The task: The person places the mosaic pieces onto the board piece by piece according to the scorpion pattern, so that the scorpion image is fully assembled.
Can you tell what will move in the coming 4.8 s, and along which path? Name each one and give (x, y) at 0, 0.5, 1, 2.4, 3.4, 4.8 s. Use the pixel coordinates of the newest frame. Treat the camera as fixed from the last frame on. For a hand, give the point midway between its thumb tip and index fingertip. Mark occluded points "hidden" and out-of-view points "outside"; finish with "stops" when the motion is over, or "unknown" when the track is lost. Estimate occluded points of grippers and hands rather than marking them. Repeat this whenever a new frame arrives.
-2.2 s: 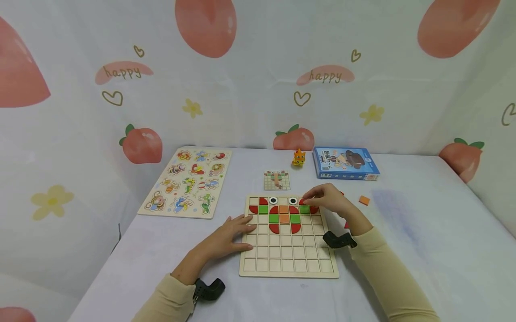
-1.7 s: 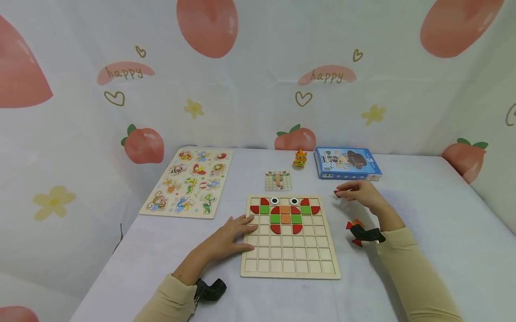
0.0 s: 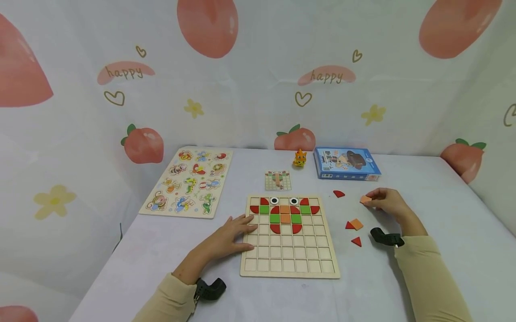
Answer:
orange square tile: (365, 199) (361, 202) (340, 204) (287, 229) stops
right hand: (365, 200) (361, 200) (340, 202) (285, 228) (288, 227) (354, 224)

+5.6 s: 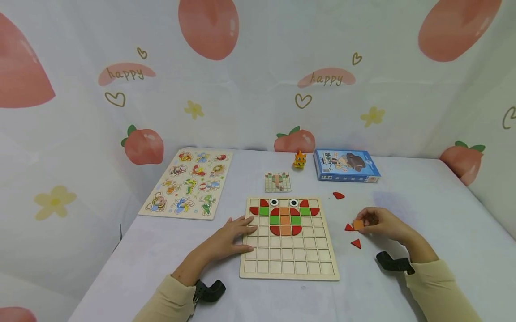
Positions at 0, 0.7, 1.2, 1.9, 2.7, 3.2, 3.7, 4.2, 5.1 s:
orange square tile: (358, 225) (335, 221) (308, 230) (287, 240) stops
right hand: (356, 228) (333, 221) (304, 229) (285, 240) (282, 243) (284, 243) (305, 209) (329, 191) (337, 197)

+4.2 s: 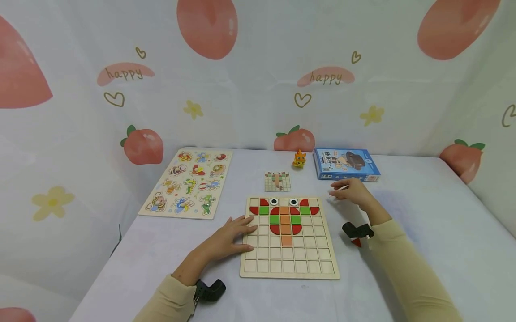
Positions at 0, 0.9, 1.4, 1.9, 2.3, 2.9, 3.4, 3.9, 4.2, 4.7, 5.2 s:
red quarter-circle tile: (338, 194) (337, 194) (332, 197) (321, 206) (309, 220) (289, 248) stops
right hand: (329, 191) (337, 196) (331, 197) (317, 206) (304, 222) (286, 248) (285, 252) stops

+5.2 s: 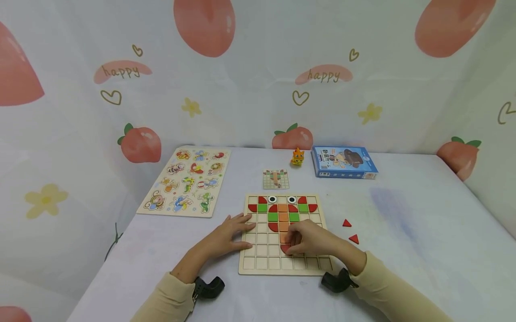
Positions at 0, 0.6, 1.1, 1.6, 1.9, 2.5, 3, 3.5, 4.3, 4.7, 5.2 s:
red triangle tile: (347, 224) (347, 224) (347, 224) (346, 224) (344, 223) (313, 236) (298, 248) stops
right hand: (286, 251) (321, 230) (344, 224) (345, 226) (344, 224) (312, 235) (296, 249) (295, 253) (299, 247) (329, 239) (354, 241)

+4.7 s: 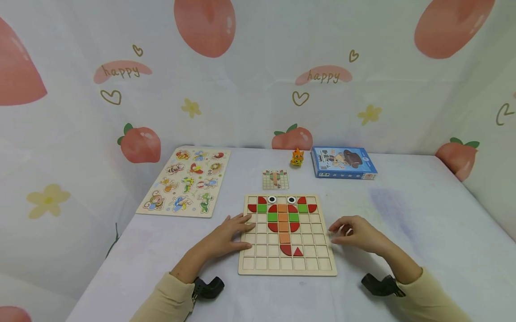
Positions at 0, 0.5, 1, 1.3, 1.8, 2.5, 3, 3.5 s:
red triangle tile: (354, 238) (354, 238) (354, 239) (352, 238) (335, 235) (304, 258) (299, 262) hidden
right hand: (329, 239) (353, 242) (352, 243) (351, 243) (330, 237) (302, 259) (299, 266) unknown

